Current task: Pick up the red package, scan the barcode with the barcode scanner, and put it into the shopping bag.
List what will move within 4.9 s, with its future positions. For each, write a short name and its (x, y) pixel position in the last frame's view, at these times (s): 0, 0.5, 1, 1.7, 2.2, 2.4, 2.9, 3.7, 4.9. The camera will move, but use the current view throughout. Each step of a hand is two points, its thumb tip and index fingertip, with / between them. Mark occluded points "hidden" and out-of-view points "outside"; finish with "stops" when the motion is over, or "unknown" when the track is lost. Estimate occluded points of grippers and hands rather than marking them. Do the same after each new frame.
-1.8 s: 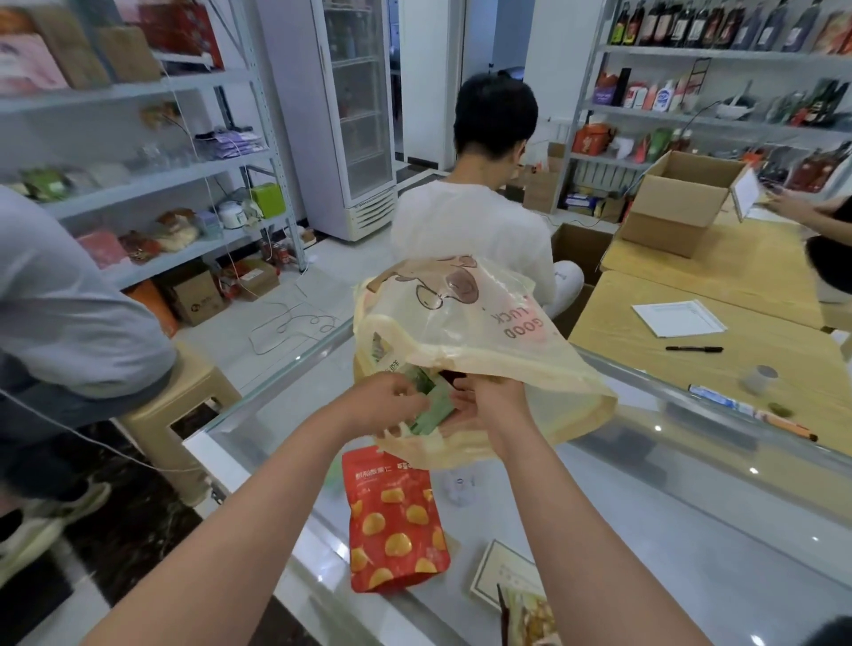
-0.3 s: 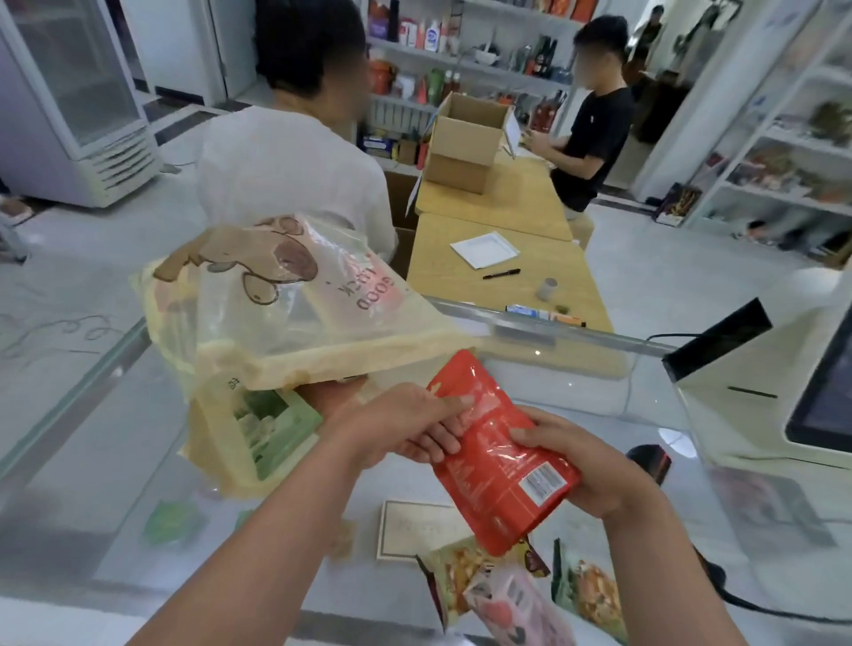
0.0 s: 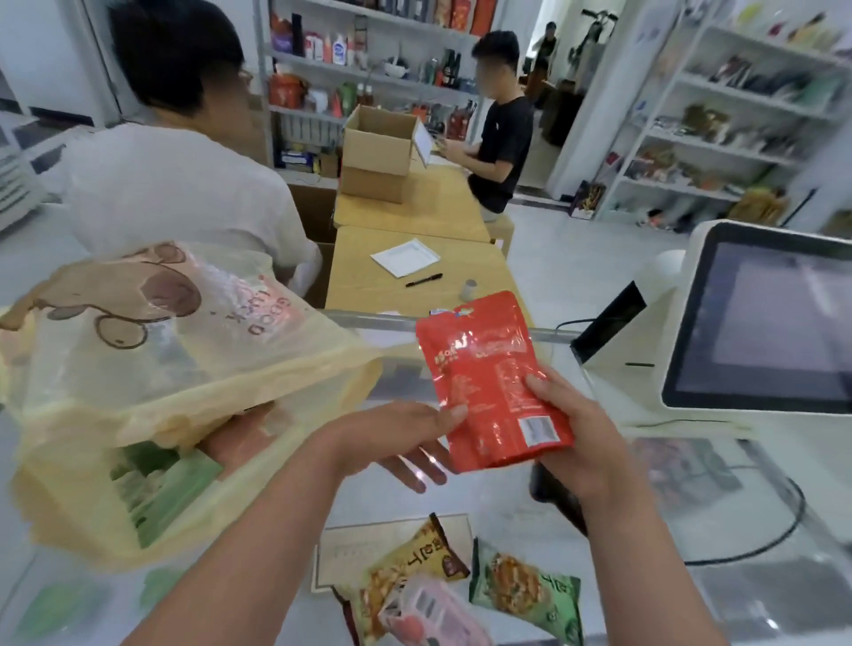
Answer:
red snack pouch: (490, 382) (516, 386) (516, 388) (489, 388) (487, 390) (488, 390) (488, 391) (510, 347) (227, 367)
black handheld barcode scanner: (552, 490) (552, 490) (552, 490) (586, 464) (595, 461) (594, 459) (563, 461) (562, 470) (562, 470)
pale yellow printed plastic shopping bag: (180, 386) (180, 386) (180, 386) (180, 386) (180, 386) (180, 386) (180, 386) (180, 386) (217, 384)
left hand: (472, 404)/(466, 442) (515, 427)/(505, 405) (516, 426)/(504, 405) (503, 425)/(481, 401) (501, 421)/(476, 402) (500, 422)/(476, 402) (500, 424)/(479, 403) (482, 406)/(480, 353) (127, 232)/(195, 264)
right hand: (513, 379)/(493, 362) (529, 428)/(520, 410) (550, 431)/(552, 412) (576, 479)/(588, 480) (586, 471)/(589, 476) (588, 469)/(590, 469) (558, 489)/(577, 467) (453, 353)/(459, 346) (248, 363)/(244, 359)

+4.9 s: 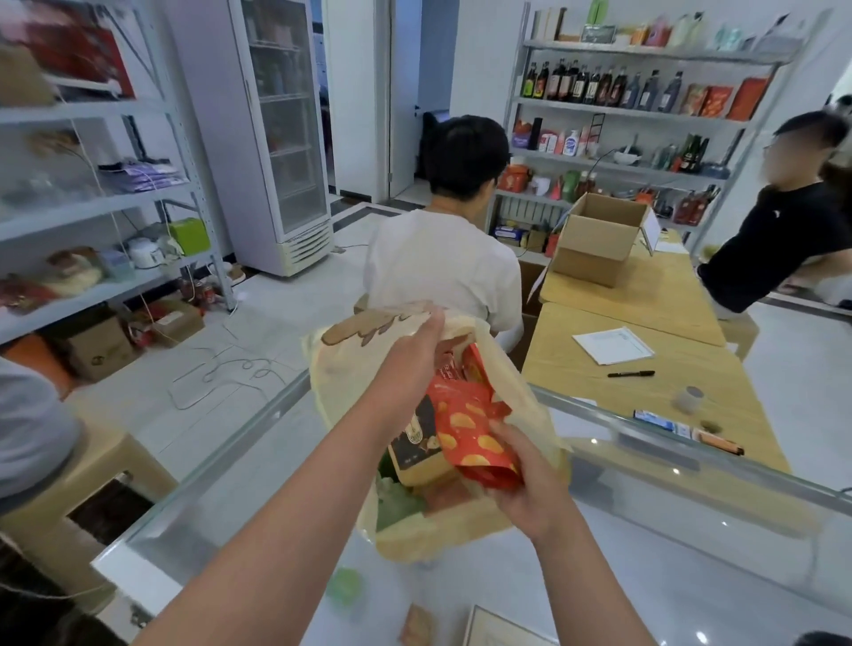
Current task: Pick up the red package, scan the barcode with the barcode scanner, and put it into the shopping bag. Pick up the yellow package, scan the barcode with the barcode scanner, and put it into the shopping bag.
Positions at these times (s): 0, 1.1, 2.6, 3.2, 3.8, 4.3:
red snack pouch: (471, 424) (464, 373) (468, 386) stops
yellow snack packet: hidden hidden (549, 605) (632, 525) (637, 519) (698, 518)
pale yellow printed plastic shopping bag: (433, 426) (429, 421) (409, 418) stops
left hand: (438, 305)/(467, 333) (435, 309)/(440, 370) outside/(588, 617) (610, 512)/(606, 500) (704, 540)/(698, 541) (778, 555)/(777, 554)
right hand: (481, 423)/(474, 417) (464, 388)/(473, 375) (639, 615)/(615, 583) (669, 516)/(658, 508) (688, 565)/(699, 528) (796, 590)/(789, 562)

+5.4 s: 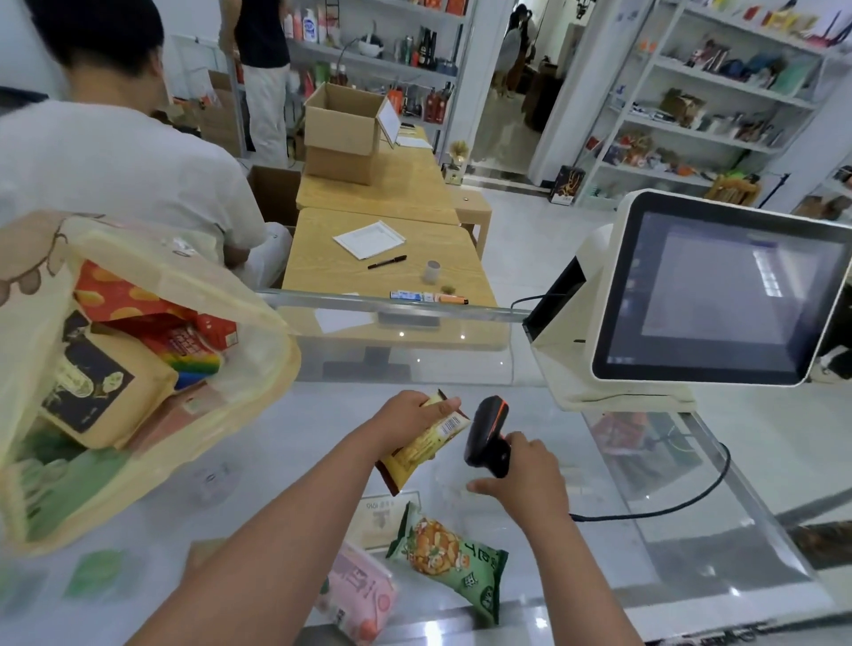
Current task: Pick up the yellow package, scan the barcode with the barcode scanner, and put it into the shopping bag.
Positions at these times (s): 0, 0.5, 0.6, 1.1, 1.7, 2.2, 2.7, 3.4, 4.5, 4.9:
yellow snack packet: (423, 442) (425, 448) (425, 449) (427, 450) (428, 450) (429, 452) (430, 450) (423, 447) (244, 401) (239, 387)
black handheld barcode scanner: (490, 442) (514, 449) (517, 446) (511, 448) (517, 452) (519, 454) (521, 453) (492, 454) stops
pale yellow printed plastic shopping bag: (120, 373) (120, 373) (120, 373) (120, 373) (120, 373) (120, 373) (120, 373) (120, 373) (125, 356) (135, 353)
left hand: (460, 399)/(439, 426) (453, 399)/(431, 426) (453, 400)/(431, 428) (453, 403)/(427, 429) (452, 403)/(426, 430) (451, 404)/(426, 430) (451, 404)/(427, 431) (446, 393)/(427, 422) (219, 302)/(219, 342) (225, 266)/(228, 285)
right hand: (466, 480)/(503, 445) (516, 471)/(529, 474) (519, 470)/(534, 475) (514, 472)/(530, 478) (519, 476)/(536, 483) (521, 478)/(539, 486) (521, 478)/(537, 486) (488, 482)/(493, 459) (235, 417)/(233, 401) (212, 347)/(219, 334)

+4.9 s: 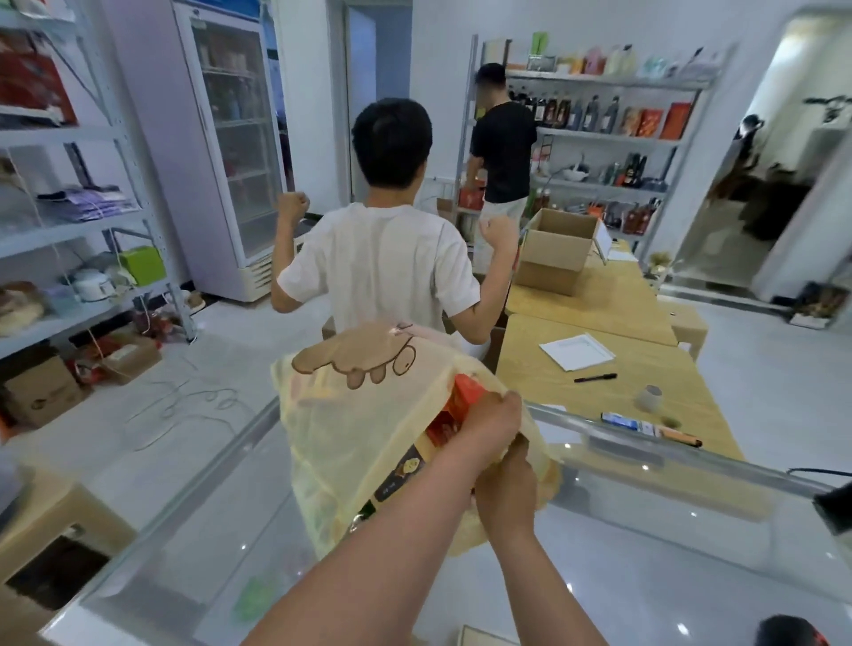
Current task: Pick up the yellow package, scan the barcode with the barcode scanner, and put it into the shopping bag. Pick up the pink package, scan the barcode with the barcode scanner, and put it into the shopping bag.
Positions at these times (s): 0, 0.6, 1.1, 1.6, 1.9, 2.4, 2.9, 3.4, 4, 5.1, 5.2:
yellow snack packet: (504, 501) (491, 479) (482, 465) stops
pink peach-print package: outside outside outside outside outside (610, 591) (689, 616) (724, 615) stops
black handheld barcode scanner: (791, 633) (791, 633) (791, 633) (791, 633) (791, 633) (791, 633) outside outside outside outside outside
pale yellow printed plastic shopping bag: (403, 433) (396, 431) (418, 449) stops
left hand: (513, 385)/(500, 397) (524, 406)/(510, 419) (588, 600)/(577, 601) outside outside (622, 561)/(620, 566) (711, 594)/(700, 573) (729, 586)/(718, 558) (722, 578)/(717, 561) stops
right hand: (485, 453)/(491, 442) (489, 469)/(488, 461) (587, 620)/(586, 588) outside outside (627, 585)/(616, 594) outside outside outside outside outside

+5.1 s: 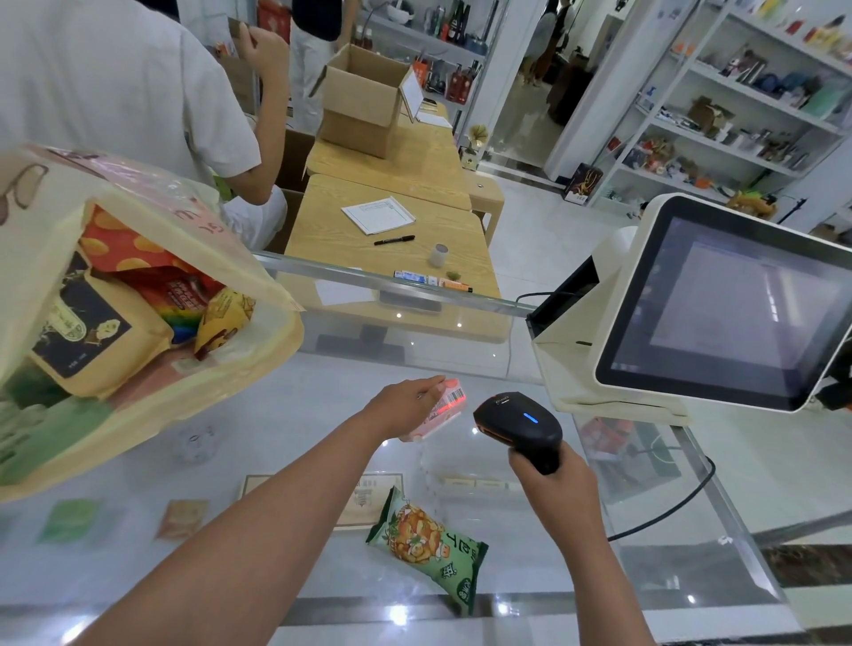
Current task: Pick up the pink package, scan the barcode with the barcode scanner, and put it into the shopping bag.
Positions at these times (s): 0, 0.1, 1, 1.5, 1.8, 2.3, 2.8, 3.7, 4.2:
pink peach-print package: (437, 408) (436, 407) (435, 407) (357, 371) (221, 394) (27, 355) outside outside outside
green snack packet: (427, 546) (427, 546) (427, 546) (427, 546) (427, 546) (427, 546) (427, 546) (427, 546) (444, 522)
black handheld barcode scanner: (522, 432) (522, 431) (491, 439) (498, 430) stops
pale yellow printed plastic shopping bag: (126, 317) (126, 317) (126, 317) (126, 317) (126, 317) (120, 298) (85, 296) (117, 315) (117, 315)
left hand: (442, 384)/(444, 372) (442, 384)/(443, 372) (440, 378)/(441, 368) (331, 337)/(339, 333) (94, 337)/outside outside outside (377, 427)/(384, 383) (411, 517)/(404, 493)
right hand: (512, 454)/(522, 460) (513, 454)/(521, 459) (477, 465)/(506, 427) (347, 377)/(373, 355) (220, 398)/(232, 372) outside/(25, 341) outside (375, 410)/(369, 403) (430, 555)/(420, 505)

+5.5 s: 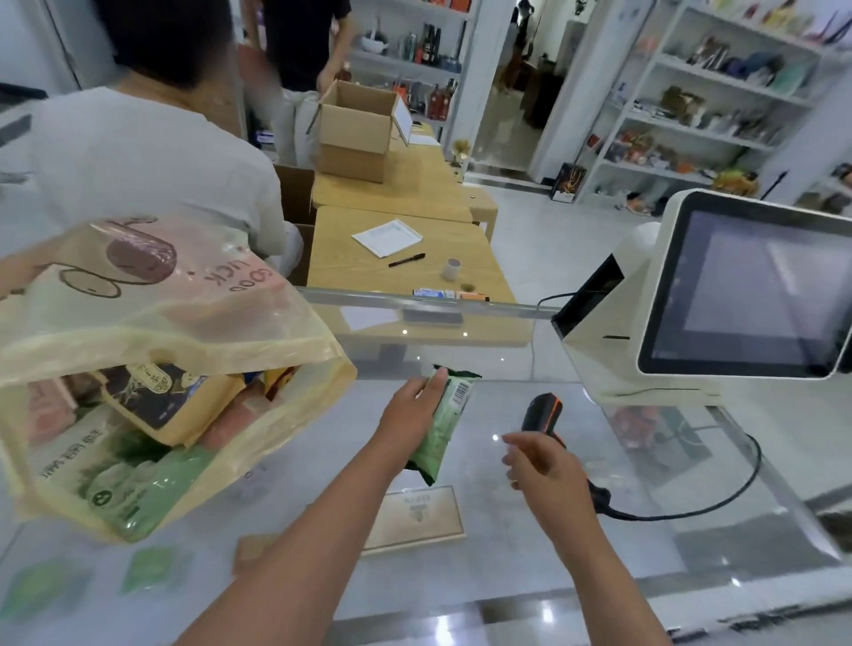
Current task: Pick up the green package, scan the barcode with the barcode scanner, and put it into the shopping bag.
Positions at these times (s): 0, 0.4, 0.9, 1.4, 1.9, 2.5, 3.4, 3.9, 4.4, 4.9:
green snack packet: (443, 424) (491, 418) (501, 419) (493, 421) (493, 419) (487, 416) (302, 446) (73, 411) (72, 425) (70, 437)
black handheld barcode scanner: (549, 429) (544, 438) (574, 421) (578, 422) (578, 418) (549, 435) (551, 421) hidden hidden hidden
pale yellow printed plastic shopping bag: (160, 366) (160, 366) (160, 366) (160, 366) (160, 366) (160, 366) (160, 366) (185, 353) (174, 358) (189, 353)
left hand: (444, 364)/(447, 395) (486, 368)/(485, 395) (497, 378)/(477, 412) (493, 381)/(474, 415) (495, 377)/(480, 415) (484, 373)/(475, 408) (167, 395)/(93, 391) outside (22, 432)/outside (8, 507)/(8, 538)
right hand: (511, 451)/(500, 442) (527, 469)/(549, 434) (573, 447)/(587, 445) (578, 447)/(593, 451) (575, 443)/(588, 445) (535, 469)/(545, 426) (300, 485)/(314, 439) (45, 407)/(71, 391) (79, 426)/(77, 414) (174, 570)/(143, 526)

